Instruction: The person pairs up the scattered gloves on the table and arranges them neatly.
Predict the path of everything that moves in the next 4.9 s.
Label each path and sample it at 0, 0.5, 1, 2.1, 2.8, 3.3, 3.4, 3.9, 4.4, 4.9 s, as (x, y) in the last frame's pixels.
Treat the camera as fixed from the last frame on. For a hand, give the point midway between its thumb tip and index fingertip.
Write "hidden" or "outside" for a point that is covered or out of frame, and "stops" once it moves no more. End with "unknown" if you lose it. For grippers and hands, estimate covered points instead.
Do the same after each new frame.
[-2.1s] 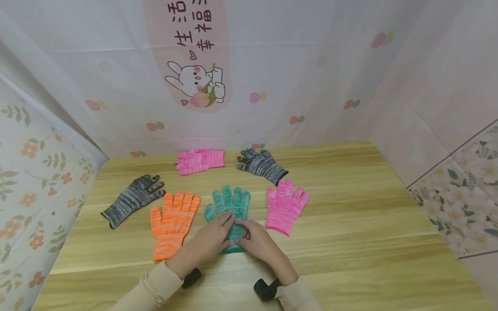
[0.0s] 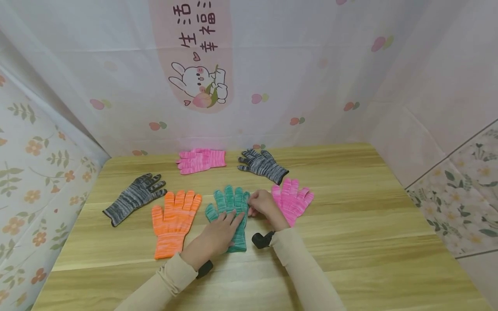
green knit gloves: (230, 218) (231, 218) (230, 217) (230, 217) (230, 218) (231, 218) (229, 218) (220, 220) (210, 221) (211, 223)
orange knit gloves: (174, 224) (174, 224) (174, 224) (174, 224) (174, 224) (174, 224) (174, 224) (162, 225) (153, 226) (154, 226)
right hand: (250, 203) (248, 200) (252, 198) (248, 204) (246, 215) (245, 216) (244, 217) (234, 219) (224, 217) (280, 203)

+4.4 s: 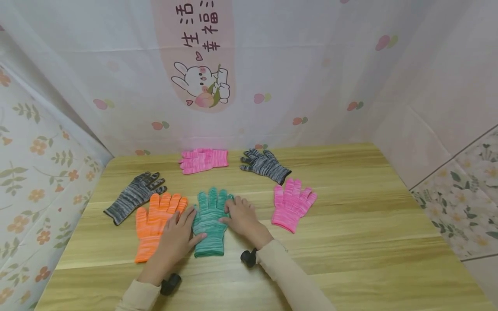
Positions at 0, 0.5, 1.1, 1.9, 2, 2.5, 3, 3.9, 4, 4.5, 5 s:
pink knit glove: (292, 206) (289, 202) (274, 212) (262, 219) (262, 219) (264, 220) (270, 225) stops
pink knit glove: (204, 160) (204, 160) (204, 160) (204, 160) (204, 160) (204, 160) (204, 160) (209, 169) (209, 169) (209, 171) (205, 170)
left hand: (203, 223) (213, 221) (259, 235) (259, 233) (259, 233) (254, 216) (226, 176) (227, 174) (228, 174) (236, 175) (230, 168)
right hand: (226, 217) (283, 204) (280, 226) (273, 230) (273, 231) stops

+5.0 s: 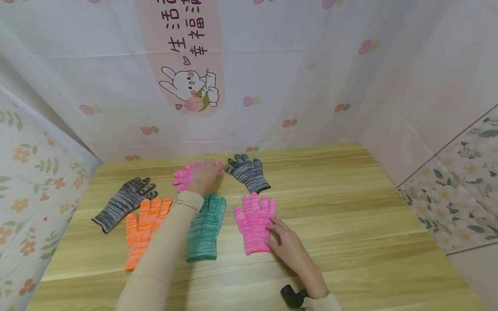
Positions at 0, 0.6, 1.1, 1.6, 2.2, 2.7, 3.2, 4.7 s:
pink knit glove: (195, 174) (213, 162) (239, 171) (257, 176) (260, 177) (257, 212) (256, 221) (256, 222)
left hand: (221, 171) (208, 147) (248, 151) (264, 162) (265, 167) (273, 230) (263, 245) (258, 246)

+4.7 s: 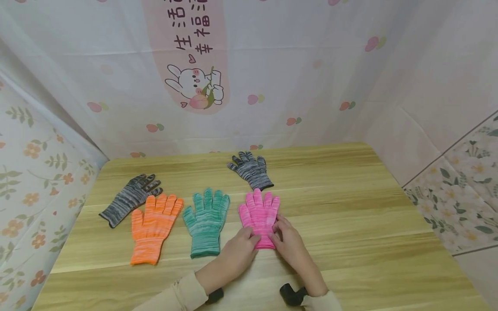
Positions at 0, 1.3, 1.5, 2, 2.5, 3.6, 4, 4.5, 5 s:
gray-black knit glove: (252, 170) (252, 170) (252, 170) (252, 170) (252, 170) (252, 170) (252, 170) (253, 168) (269, 171)
left hand: (261, 243) (260, 231) (258, 230) (258, 231) (258, 227) (258, 231) (256, 228) (261, 230) (272, 226)
right hand: (274, 236) (272, 217) (265, 213) (258, 216) (256, 213) (254, 221) (253, 218) (269, 186) (288, 183)

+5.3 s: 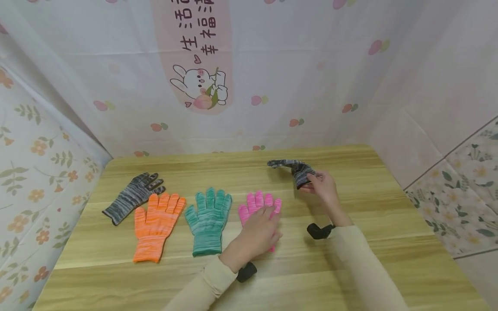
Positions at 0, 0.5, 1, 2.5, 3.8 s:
gray-black knit glove: (297, 171) (317, 201) (310, 212) stops
gray-black knit glove: (133, 197) (133, 197) (133, 197) (133, 197) (130, 181)
left hand: (285, 225) (317, 238) (317, 244) (199, 197) (113, 165)
right hand: (311, 178) (336, 225) (335, 239) (316, 244) (315, 246)

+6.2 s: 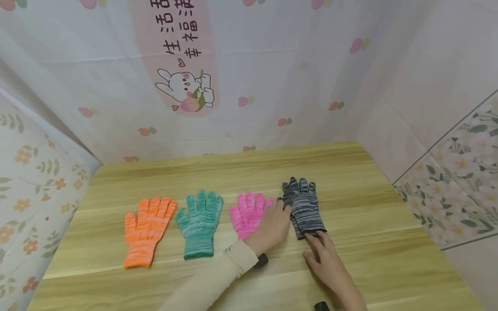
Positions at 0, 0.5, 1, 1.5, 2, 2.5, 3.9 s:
right hand: (308, 244) (305, 227) (300, 216) (299, 215) (317, 213) (316, 212) unknown

